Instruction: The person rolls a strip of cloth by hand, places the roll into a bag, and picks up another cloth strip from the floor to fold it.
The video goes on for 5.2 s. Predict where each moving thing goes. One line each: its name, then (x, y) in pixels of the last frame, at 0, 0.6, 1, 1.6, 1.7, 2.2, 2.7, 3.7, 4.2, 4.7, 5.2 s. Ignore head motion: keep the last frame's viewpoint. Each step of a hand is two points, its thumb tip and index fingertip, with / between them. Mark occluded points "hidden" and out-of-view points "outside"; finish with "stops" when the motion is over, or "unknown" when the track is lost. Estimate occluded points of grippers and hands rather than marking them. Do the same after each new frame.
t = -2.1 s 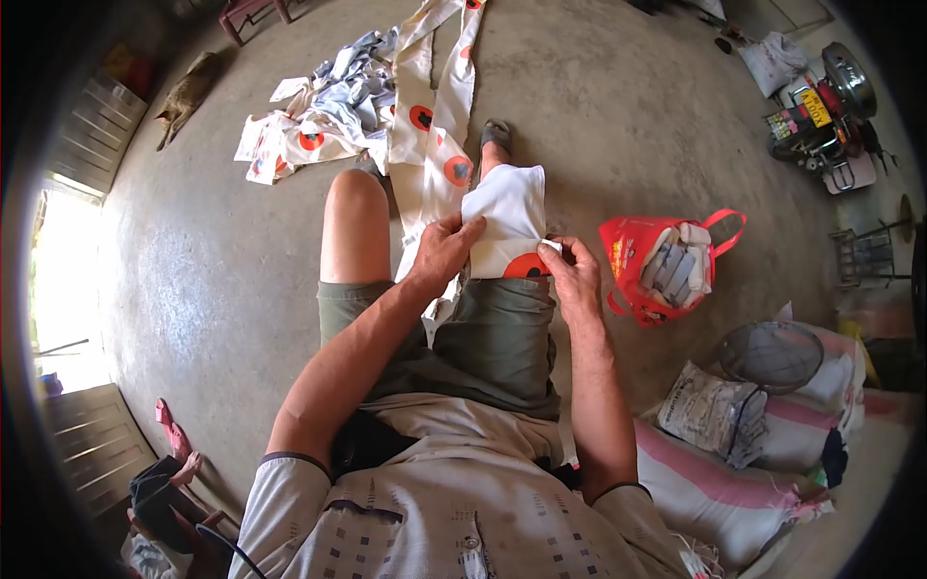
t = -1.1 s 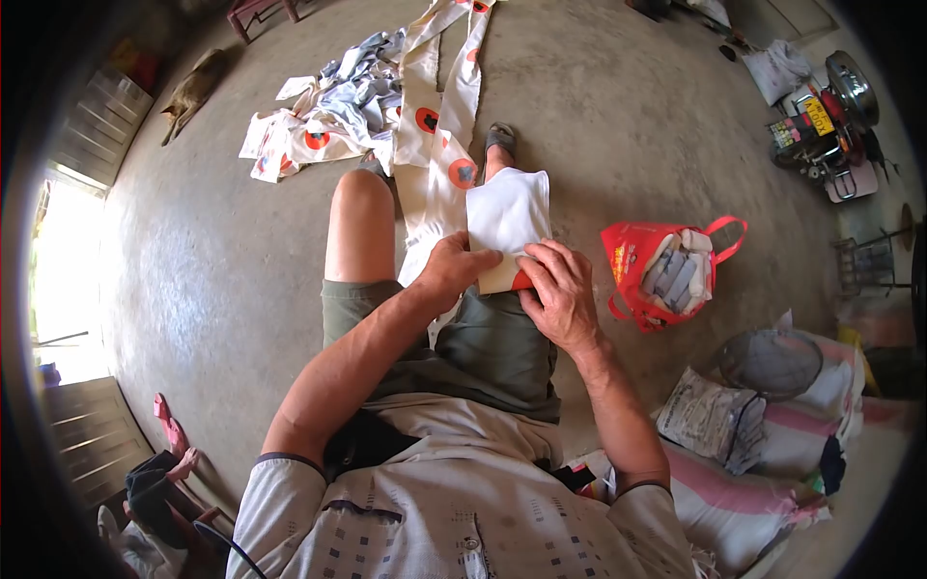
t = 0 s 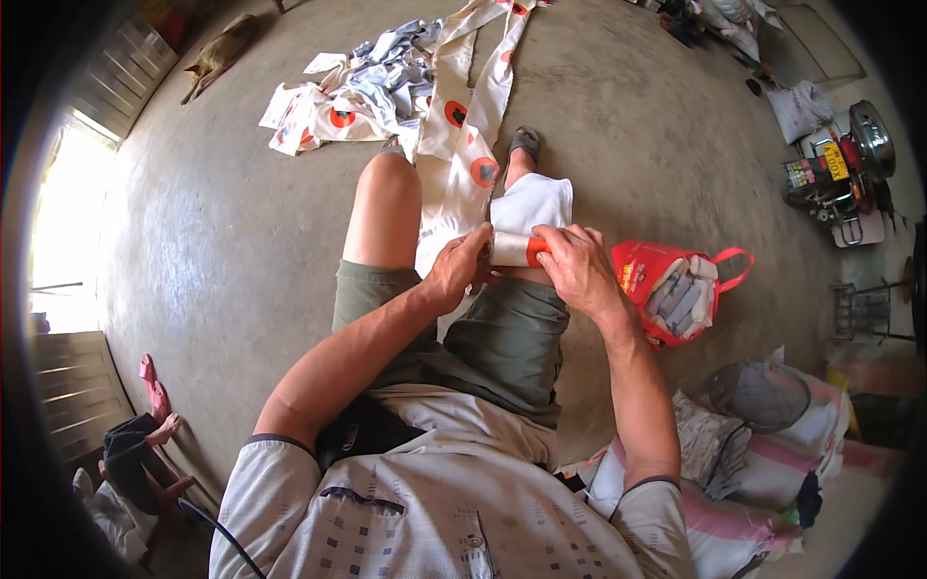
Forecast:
white cloth strip with orange print, partly rolled: (524, 229) (532, 228) (534, 225) (538, 249) (538, 251) (536, 252) (536, 261) (536, 260) (536, 247) stops
left hand: (488, 232)/(499, 249) (509, 241)/(503, 246) (510, 241)/(512, 239) (514, 271)/(514, 272) (515, 270)/(513, 273) (518, 270)/(516, 268) (514, 281)/(517, 278) (513, 281)/(511, 286) (499, 263)/(511, 276) (513, 253)/(508, 252) (507, 253)/(504, 252)
right hand: (545, 255)/(539, 233) (567, 234)/(573, 226) (570, 234)/(574, 232) (579, 275)/(577, 273) (576, 281)/(576, 274) (574, 286)/(576, 275) (572, 297)/(578, 282) (566, 310)/(576, 286) (567, 288)/(574, 274) (567, 276)/(571, 269) (590, 291)/(599, 283)

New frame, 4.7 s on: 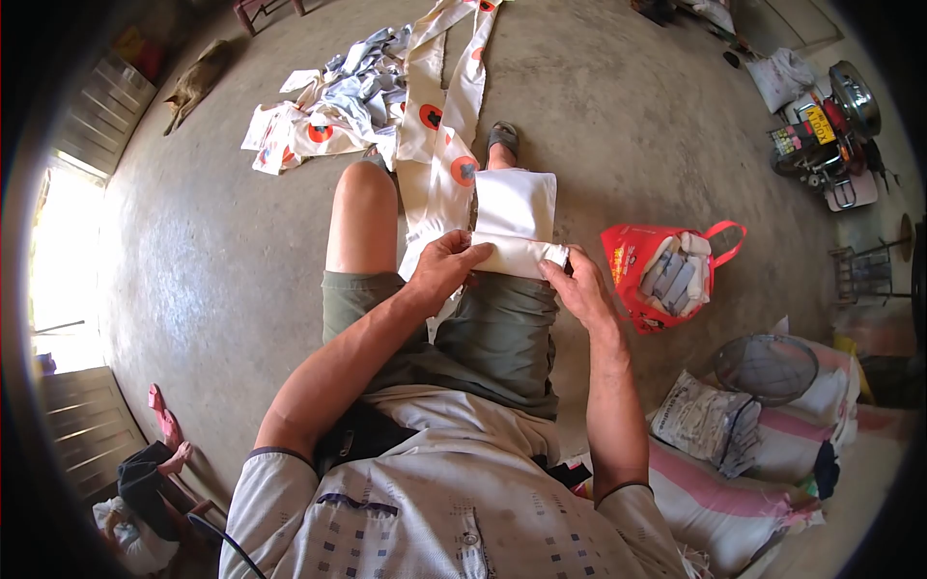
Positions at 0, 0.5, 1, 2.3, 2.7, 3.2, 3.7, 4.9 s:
right hand: (546, 264)/(551, 256) (571, 276)/(580, 268) (557, 272)/(563, 272) (569, 248)/(574, 247) (566, 245)/(571, 247) (561, 242)/(563, 247) (567, 244)/(567, 251) (571, 280)/(575, 277)

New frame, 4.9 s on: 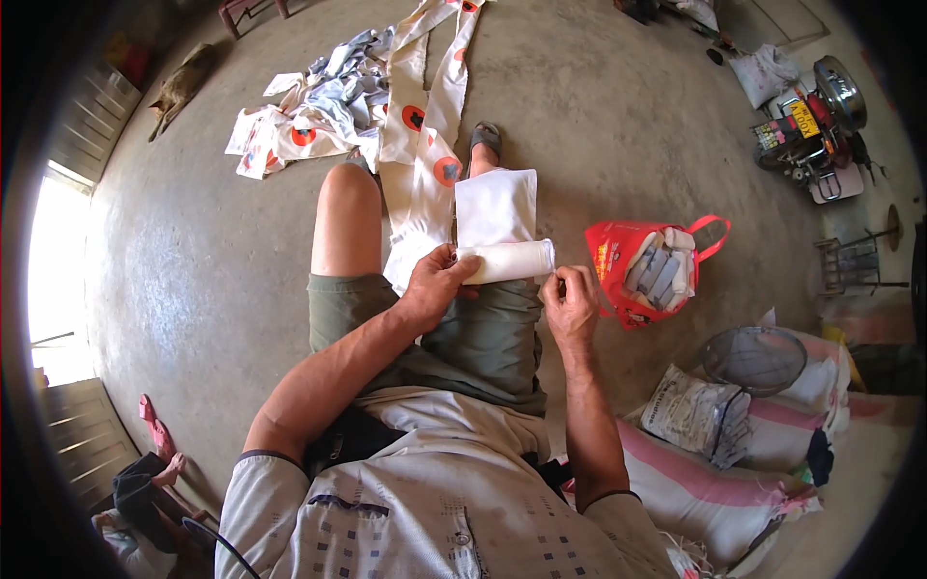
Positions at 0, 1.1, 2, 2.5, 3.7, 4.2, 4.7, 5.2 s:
white cloth strip with orange print, partly rolled: (498, 237) (501, 239) (502, 236) (504, 237) (518, 235) (522, 231) stops
left hand: (475, 257)/(472, 258) (481, 261)/(486, 256) (475, 249)/(475, 246) (473, 248)/(474, 245) (499, 278)/(512, 260) (503, 271)/(519, 260) (492, 270)/(511, 256) (494, 266)/(514, 255)
right hand: (556, 277)/(559, 274) (544, 248)/(540, 244) (536, 255)/(535, 248) (536, 255)/(533, 252) (542, 257)/(536, 257) (551, 216)/(541, 219) (550, 194)/(557, 183) (544, 294)/(556, 254)

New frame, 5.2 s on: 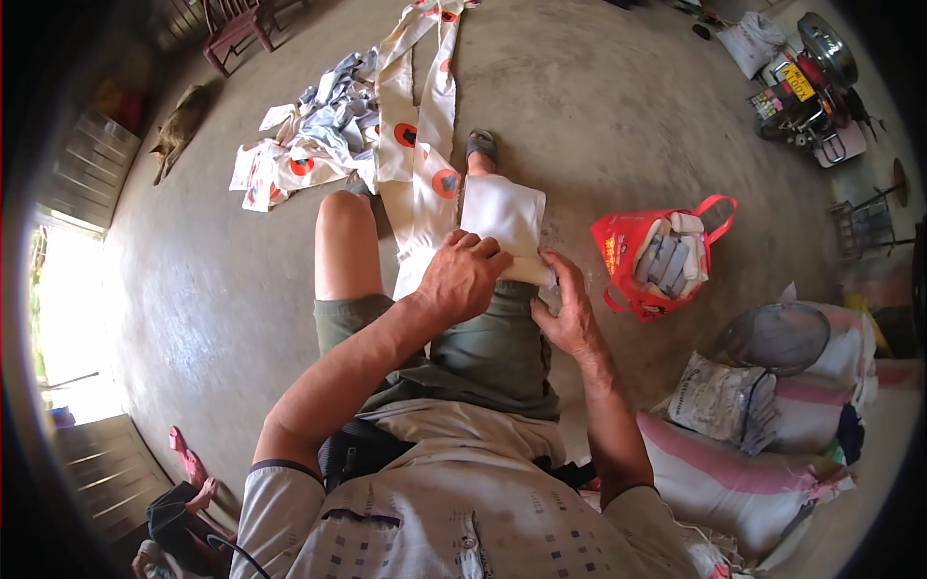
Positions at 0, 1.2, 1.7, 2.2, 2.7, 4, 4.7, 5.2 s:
white cloth strip with orange print, partly rolled: (508, 234) (499, 228) (499, 230) (492, 236) stops
left hand: (486, 275)/(505, 262) (481, 234)/(455, 212) (482, 228)/(480, 226) (461, 236)/(456, 236) (474, 253)/(475, 244) (470, 258)/(472, 248) stops
right hand: (540, 298)/(546, 256) (532, 247)/(538, 238) (537, 247)/(530, 246) (530, 260)/(530, 254) (546, 255)/(550, 247) (536, 261)/(545, 262) (537, 281)/(549, 280) (558, 270)/(562, 271)

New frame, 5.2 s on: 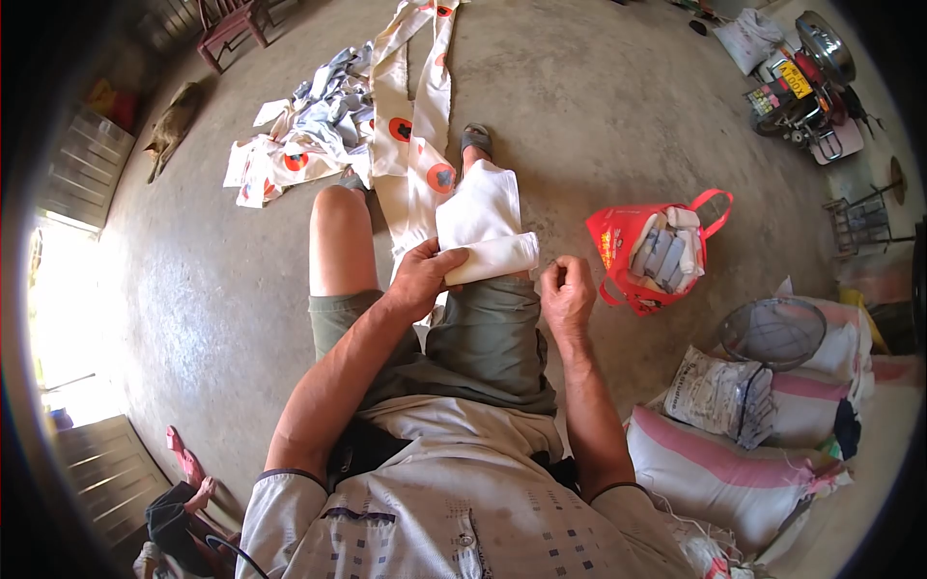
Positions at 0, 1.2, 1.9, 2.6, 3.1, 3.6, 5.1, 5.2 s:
left hand: (463, 249)/(468, 246) (464, 251)/(469, 251) (466, 257)/(471, 250) (466, 259)/(470, 253) (464, 258)/(469, 249) (463, 257)/(469, 248) (443, 239)/(459, 243) (441, 238)/(460, 242)
right hand: (555, 264)/(559, 265) (531, 271)/(536, 272) (558, 254)/(553, 256) (529, 243)/(529, 247) (529, 249)/(530, 245) (532, 248)/(529, 246) (522, 256)/(510, 237) (520, 250)/(508, 230)

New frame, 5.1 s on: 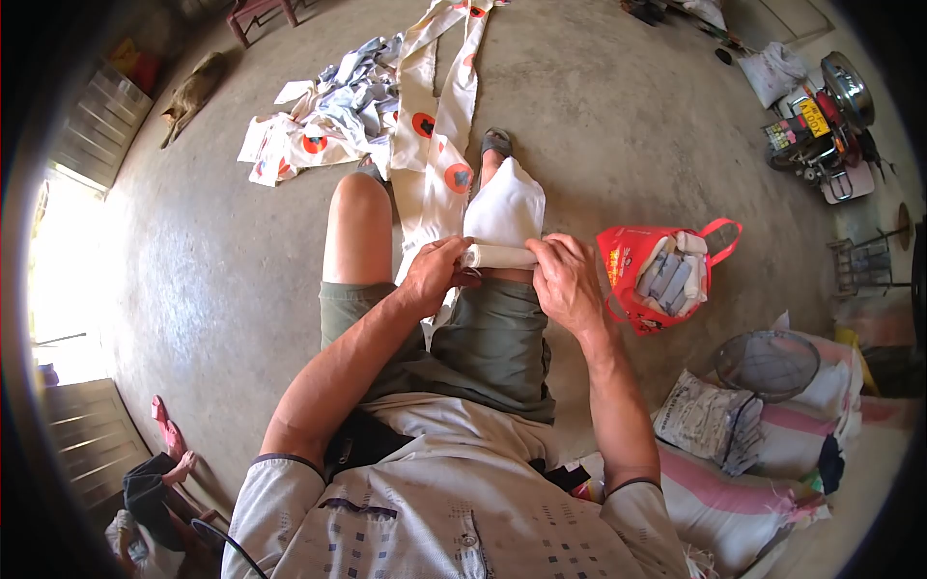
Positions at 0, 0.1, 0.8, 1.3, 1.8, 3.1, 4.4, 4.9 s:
left hand: (465, 240)/(479, 245) (463, 239)/(480, 245) (474, 227)/(472, 239) (476, 227)/(478, 235) (482, 253)/(486, 259) (460, 219)/(473, 225) (468, 222)/(471, 229) (471, 227)/(473, 234)
right hand: (542, 265)/(533, 245) (540, 259)/(532, 238) (532, 237)/(530, 204) (498, 273)/(503, 235) (510, 284)/(506, 264) (506, 246)/(509, 217) (546, 259)/(558, 252) (545, 248)/(552, 246)

